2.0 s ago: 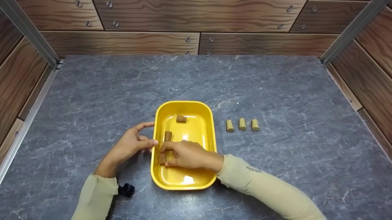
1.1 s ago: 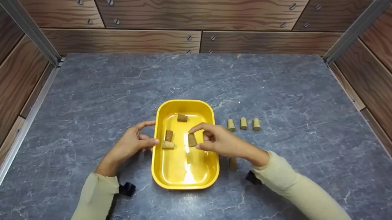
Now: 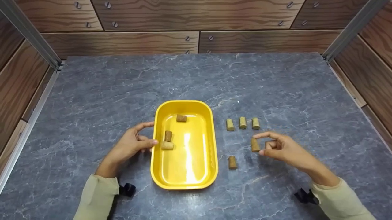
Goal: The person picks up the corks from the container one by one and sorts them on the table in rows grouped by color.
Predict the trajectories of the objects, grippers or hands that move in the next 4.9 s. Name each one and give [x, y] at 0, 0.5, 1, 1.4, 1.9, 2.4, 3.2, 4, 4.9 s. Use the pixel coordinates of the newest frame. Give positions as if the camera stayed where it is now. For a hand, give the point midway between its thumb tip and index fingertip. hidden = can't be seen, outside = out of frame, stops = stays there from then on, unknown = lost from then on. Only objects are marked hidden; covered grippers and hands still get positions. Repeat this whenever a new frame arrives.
dark brown cork: [255, 145] [249, 154] [251, 159] stops
right hand: [260, 147] [253, 157] [256, 161] [257, 162] [253, 155] [223, 146] [183, 140] [175, 149] [179, 153]

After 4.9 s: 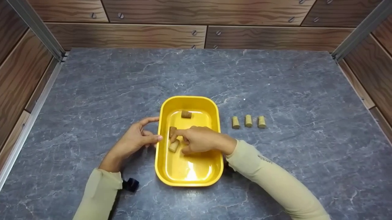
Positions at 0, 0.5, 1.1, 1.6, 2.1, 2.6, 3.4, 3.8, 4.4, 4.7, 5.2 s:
light beige cork: [174, 146] [175, 147] [175, 146] [183, 135] [217, 117] [266, 109] [278, 119] [279, 122] stops
right hand: [183, 149] [180, 153] [183, 148] [190, 138] [223, 121] [268, 114] [280, 122] [282, 124] [281, 123] [275, 121] [245, 121]

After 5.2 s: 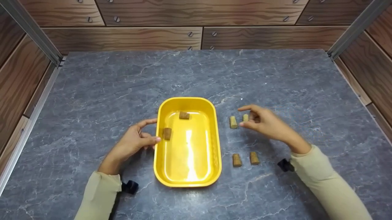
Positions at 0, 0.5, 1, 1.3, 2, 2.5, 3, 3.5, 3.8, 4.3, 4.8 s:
dark brown cork: [167, 134] [167, 134] [167, 134] [167, 134] [167, 134] [174, 139] [174, 144] [175, 145] [181, 142] [208, 132] [259, 127]
right hand: [243, 121] [213, 123] [188, 126] [178, 131] [178, 134] [182, 139] [182, 146] [179, 147] [187, 145] [214, 136] [261, 133]

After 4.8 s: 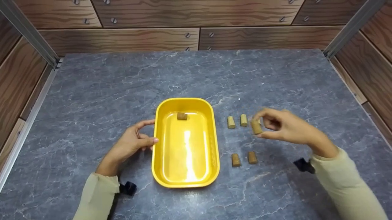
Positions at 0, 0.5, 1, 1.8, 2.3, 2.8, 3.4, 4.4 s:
dark brown cork: [256, 126] [274, 144] [274, 154] [269, 154] stops
right hand: [259, 132] [276, 149] [275, 157] [272, 154] [274, 139] [249, 128] [216, 116] [187, 119]

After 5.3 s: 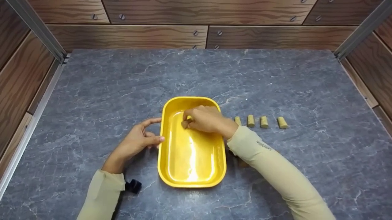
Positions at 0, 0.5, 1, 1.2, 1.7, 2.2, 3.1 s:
dark brown cork: [186, 123] [182, 137] [179, 136] [179, 136] [188, 128] [235, 123] [295, 149]
right hand: [191, 128] [188, 141] [185, 141] [185, 141] [194, 132] [238, 129] [296, 152]

